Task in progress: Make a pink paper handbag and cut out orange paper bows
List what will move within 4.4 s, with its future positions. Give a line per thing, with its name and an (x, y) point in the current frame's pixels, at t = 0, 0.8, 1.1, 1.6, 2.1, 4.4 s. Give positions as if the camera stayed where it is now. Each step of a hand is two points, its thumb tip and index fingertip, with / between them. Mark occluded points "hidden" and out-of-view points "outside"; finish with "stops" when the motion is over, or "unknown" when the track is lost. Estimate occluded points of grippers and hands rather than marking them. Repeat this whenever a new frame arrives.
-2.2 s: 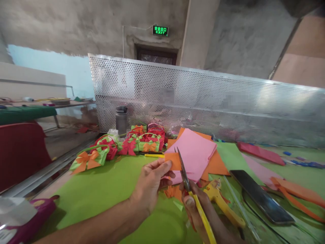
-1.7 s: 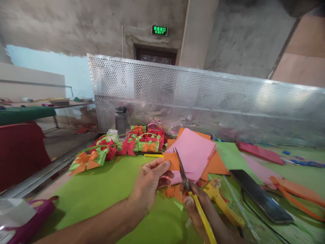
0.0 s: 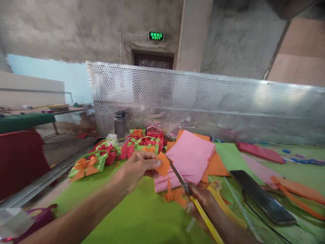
scissors with yellow and red handles: (190, 195) (192, 199) (192, 200) (192, 199) (193, 200) (122, 196)
small orange paper bow cutout: (162, 164) (166, 171) (167, 171) (167, 171) (167, 171) (153, 183)
left hand: (165, 163)/(164, 165) (168, 170)/(167, 173) (168, 171)/(167, 173) (168, 170)/(167, 173) (168, 171)/(167, 174) (153, 183)/(151, 191)
right hand: (181, 204)/(182, 198) (186, 206)/(188, 206) (188, 204)/(184, 203) stops

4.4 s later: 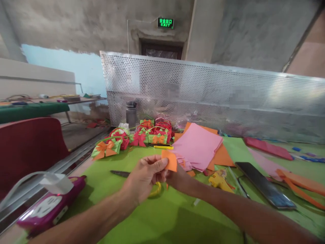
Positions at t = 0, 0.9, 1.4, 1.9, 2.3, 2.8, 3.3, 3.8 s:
small orange paper bow cutout: (170, 161) (176, 186) (179, 186) (176, 186) (182, 177) (181, 181) (183, 187) (181, 187)
left hand: (170, 161)/(167, 167) (175, 179)/(176, 181) (173, 176)/(181, 188) (179, 186)/(180, 187) (176, 184)/(172, 191) (171, 170)/(171, 179) (175, 175)/(173, 179) (184, 194)/(176, 186)

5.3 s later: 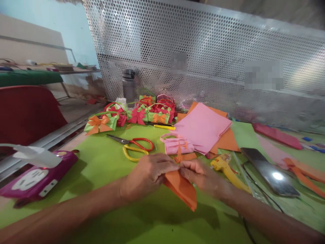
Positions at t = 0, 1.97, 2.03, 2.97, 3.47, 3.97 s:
small orange paper bow cutout: (180, 185) (177, 169) (177, 169) (172, 161) (179, 167) (177, 170)
left hand: (169, 170)/(182, 173) (181, 172)/(184, 164) (181, 172)/(183, 164) (175, 162)/(175, 155) (182, 182)/(184, 165) (179, 173)/(181, 164)
right hand: (177, 170)/(186, 179) (176, 166)/(171, 164) (177, 164)/(173, 165) (181, 163)/(185, 171) (179, 164)/(176, 166) (179, 164)/(177, 169)

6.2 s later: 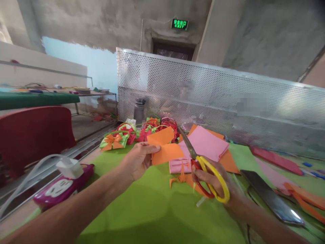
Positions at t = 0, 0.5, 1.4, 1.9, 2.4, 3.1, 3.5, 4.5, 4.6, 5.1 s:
scissors with yellow and red handles: (198, 163) (222, 187) (208, 184) (205, 182) (204, 183) (205, 183) stops
small orange paper bow cutout: (164, 145) (166, 149) (168, 153) (168, 153) (169, 154) (169, 155) (169, 155) stops
left hand: (160, 150)/(160, 145) (164, 152)/(166, 147) (167, 156)/(157, 151) (168, 156)/(159, 152) (167, 157)/(159, 153) (167, 157)/(159, 153) stops
right hand: (193, 170)/(195, 172) (215, 177)/(210, 184) (206, 197)/(202, 190) (207, 197)/(202, 190) (205, 196)/(205, 192) (202, 193)/(204, 191) (201, 196)/(204, 192) (201, 200)/(205, 194) (201, 200)/(205, 194) (204, 203)/(205, 195)

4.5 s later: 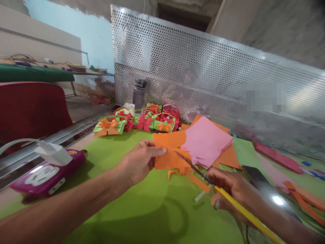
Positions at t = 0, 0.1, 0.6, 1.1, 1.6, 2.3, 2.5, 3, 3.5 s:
scissors with yellow and red handles: (212, 184) (212, 184) (211, 185) (211, 186) (210, 186) (211, 186) (210, 185) (218, 182) (201, 155)
small orange paper bow cutout: (170, 149) (170, 149) (171, 151) (171, 151) (171, 151) (172, 151) (171, 150) (168, 147) (173, 155)
left hand: (169, 151)/(160, 145) (168, 151)/(160, 146) (170, 152)/(160, 147) (171, 153)/(166, 149) (170, 153)/(166, 150) (171, 153)/(161, 150) (172, 152)/(161, 148) (168, 149)/(163, 144) (175, 158)/(172, 152)
right hand: (206, 203)/(208, 193) (206, 203)/(207, 193) (210, 209)/(208, 194) (210, 202)/(210, 194) (205, 199)/(211, 194) (203, 202)/(208, 195) (205, 209)/(207, 193) (217, 192)/(213, 186) (184, 162)/(191, 152)

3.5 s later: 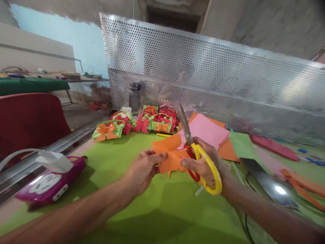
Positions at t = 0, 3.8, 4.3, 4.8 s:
scissors with yellow and red handles: (196, 150) (190, 178) (192, 177) (194, 177)
small orange paper bow cutout: (170, 153) (162, 141) stops
left hand: (172, 155)/(169, 150) (163, 144)/(163, 144) stops
right hand: (180, 159)/(187, 149) (187, 189)/(185, 184) (189, 186)/(185, 181) (191, 187)/(187, 181)

